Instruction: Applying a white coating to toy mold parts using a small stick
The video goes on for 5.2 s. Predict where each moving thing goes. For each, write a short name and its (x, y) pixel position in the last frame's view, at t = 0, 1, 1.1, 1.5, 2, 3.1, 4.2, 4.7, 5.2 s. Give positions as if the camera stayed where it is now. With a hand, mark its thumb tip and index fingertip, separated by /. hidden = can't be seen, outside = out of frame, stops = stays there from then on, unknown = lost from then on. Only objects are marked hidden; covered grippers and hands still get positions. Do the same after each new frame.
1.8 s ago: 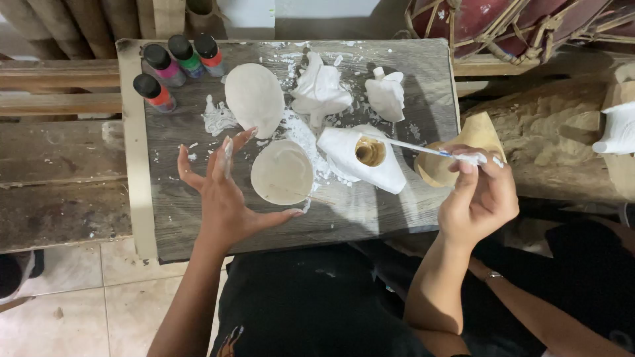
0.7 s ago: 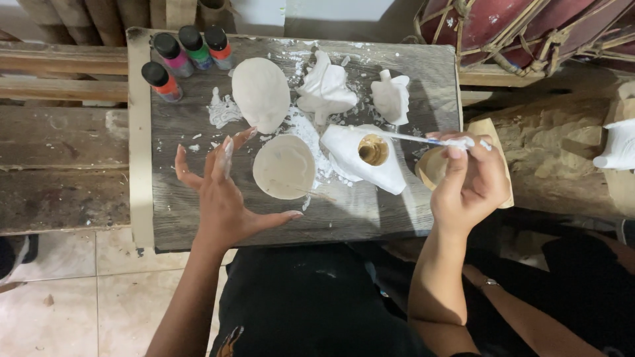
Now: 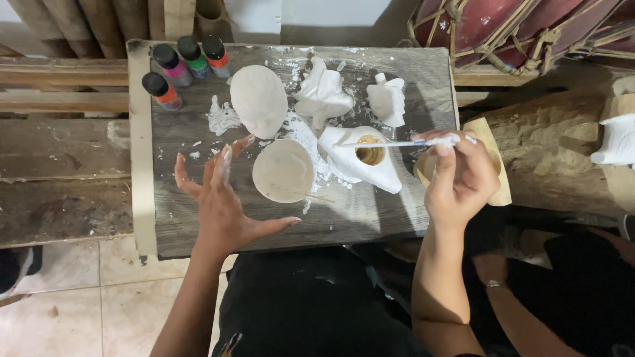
thin white and blue paintbrush: (399, 144) (332, 193) (314, 195) hidden hidden hidden (282, 195) stops
white-coated wooden puppet torso: (360, 158) (360, 158) (360, 158) (360, 158) (393, 180) (389, 163) (398, 80) (377, 20) (363, 28)
left hand: (301, 220)/(228, 148) (282, 231)/(248, 148) (270, 220)/(256, 152) (334, 175)/(342, 159) (445, 161)/(350, 181) (440, 169)/(352, 193) (307, 12)/(346, 82) (240, 11)/(352, 42) (245, 41)/(371, 10)
right hand: (446, 146)/(446, 144) (367, 200)/(364, 193) (325, 208)/(333, 193) (391, 252)/(383, 249) (497, 259)/(473, 250) (550, 219)/(514, 205) (580, 232)/(540, 223) (597, 233)/(546, 229) (582, 223)/(537, 210)

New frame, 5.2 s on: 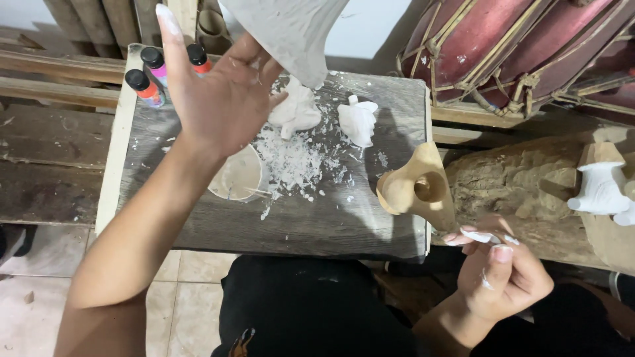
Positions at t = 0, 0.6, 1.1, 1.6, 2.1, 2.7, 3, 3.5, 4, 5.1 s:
thin white and blue paintbrush: (229, 190) (229, 190) (229, 190) (229, 190) (229, 190) (229, 188) (238, 185) (233, 184) (282, 182) (317, 145)
white-coated wooden puppet torso: (286, 32) (265, 47) (290, 57) (285, 69) (261, 60) (267, 54) (259, 50) (259, 55) (268, 61) (258, 62)
left hand: (159, 24)/(283, 13) (135, 67)/(268, 44) (145, 57)/(265, 89) (142, 51)/(256, 89) (119, 41)/(239, 85) (139, 41)/(239, 78) (131, 36)/(238, 78) (131, 45)/(241, 80) (141, 60)/(248, 85) (129, 73)/(243, 88)
right hand: (503, 246)/(471, 233) (302, 237)/(299, 203) (259, 208)/(260, 189) (266, 199)/(274, 204) (260, 191)/(271, 165) (226, 194)/(235, 194) (247, 203)/(247, 201) (236, 192)/(235, 194) (304, 190)/(305, 185) (346, 169)/(355, 182)

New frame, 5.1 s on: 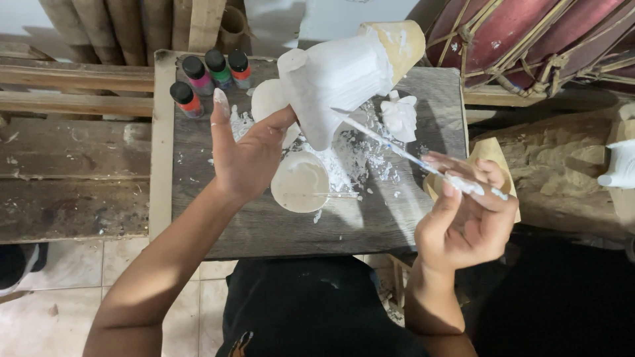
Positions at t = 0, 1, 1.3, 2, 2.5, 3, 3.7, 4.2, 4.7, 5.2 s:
thin white and blue paintbrush: (412, 159) (446, 140) (446, 152) (434, 149) (426, 158) (438, 158) (453, 143) (454, 147) (455, 132) (465, 181)
white-coated wooden puppet torso: (345, 77) (354, 79) (356, 84) (353, 86) (351, 84) (362, 92) (372, 117) (370, 116) (372, 118) (370, 112)
left hand: (220, 101)/(321, 102) (231, 121)/(319, 116) (234, 126)/(322, 121) (227, 140)/(311, 127) (213, 137)/(313, 118) (237, 165)/(326, 141) (334, 251)/(349, 168) (335, 255)/(341, 175) (342, 261)/(337, 178) (341, 256)/(333, 171)
right hand: (454, 183)/(462, 194) (486, 183)/(501, 193) (478, 191)/(468, 176) (464, 212)/(458, 186) (447, 209)/(440, 189) (469, 222)/(458, 201) (490, 210)/(477, 187) (508, 207)/(483, 199) (464, 214)/(473, 176) (528, 240)/(518, 213)

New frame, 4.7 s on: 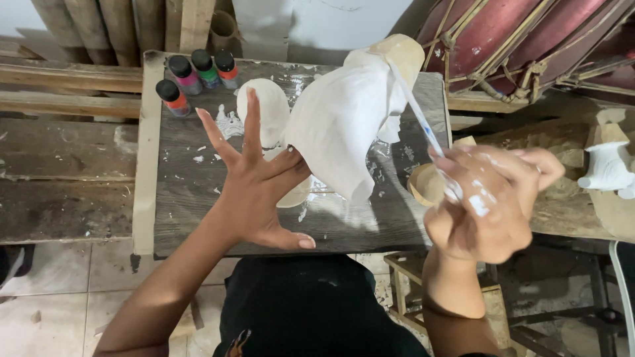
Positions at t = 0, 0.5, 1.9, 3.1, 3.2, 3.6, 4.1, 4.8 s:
thin white and blue paintbrush: (424, 124) (434, 171) hidden (344, 178) (369, 188) (415, 169) (430, 155) (426, 181)
white-coated wooden puppet torso: (347, 112) (345, 105) (319, 79) (319, 98) (315, 100) (322, 111) (329, 113) (334, 114)
left hand: (316, 249)/(316, 172) (315, 245)/(312, 165) (272, 183)/(277, 125) (250, 203)/(271, 140) (252, 200)/(267, 142) (265, 208)/(290, 144) (276, 221)/(291, 152) (286, 227)/(295, 155)
right hand: (433, 202)/(442, 167) (493, 227)/(485, 203) (306, 199)/(302, 200) (357, 187)/(343, 174) (398, 199)/(388, 192) (469, 201)/(463, 191) (472, 183)/(465, 172) (482, 191)/(471, 188)

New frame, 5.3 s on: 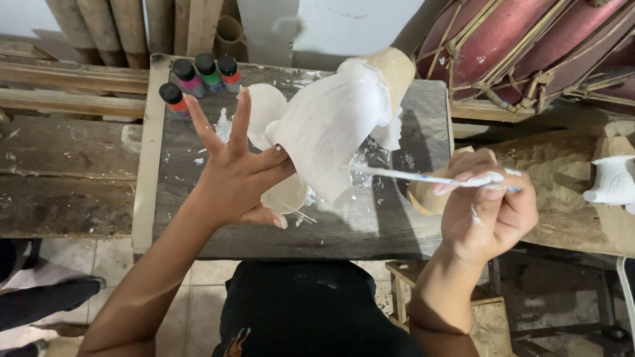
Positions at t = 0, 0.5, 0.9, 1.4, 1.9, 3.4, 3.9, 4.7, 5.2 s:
thin white and blue paintbrush: (432, 178) (441, 180) (446, 190) (438, 163) (440, 159) hidden (308, 184) (387, 169) (359, 191)
white-coated wooden puppet torso: (337, 119) (339, 120) (339, 119) (341, 124) (334, 128) (302, 81) (308, 91) (310, 101) (311, 101)
left hand: (288, 233)/(295, 159) (290, 232)/(296, 159) (295, 234)/(300, 156) (295, 237)/(296, 161) (285, 235)/(293, 164) (188, 129)/(275, 107) (183, 133)/(273, 129) (183, 156)/(278, 143) (189, 165)/(286, 149)
right hand: (491, 189)/(477, 181) (505, 182)/(486, 179) (516, 189)/(497, 185) (496, 168)/(479, 167) (492, 182)/(477, 176) (282, 195)/(273, 197) (328, 189)/(315, 185) (421, 200)/(414, 193) (394, 240)/(386, 219)

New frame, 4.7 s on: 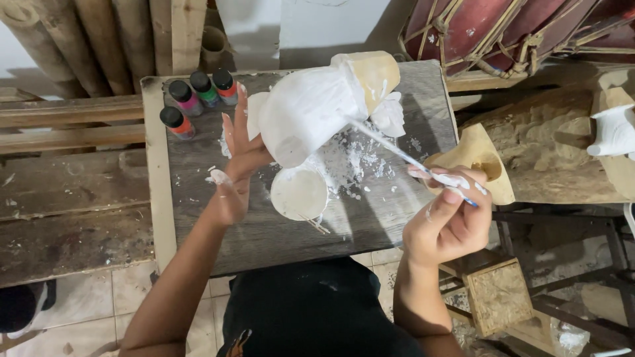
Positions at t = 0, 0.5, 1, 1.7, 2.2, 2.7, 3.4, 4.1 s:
thin white and blue paintbrush: (412, 162) (386, 188) (398, 176) (394, 191) (407, 181) (436, 161) (419, 176) (411, 170)
white-coated wooden puppet torso: (322, 106) (325, 106) (329, 105) (332, 110) (334, 112) (332, 117) (331, 123) (324, 123)
left hand: (209, 181)/(294, 152) (218, 189)/(303, 156) (225, 199)/(306, 156) (242, 197)/(312, 163) (223, 205)/(302, 159) (237, 210)/(308, 166) (255, 209)/(306, 178) (240, 205)/(291, 181)
right hand: (452, 188)/(441, 181) (432, 231)/(417, 211) (445, 215)/(429, 198) (408, 248)/(430, 223) (448, 226)/(462, 210) (488, 192)/(498, 182) (471, 204)/(486, 189) (473, 180)/(457, 173)

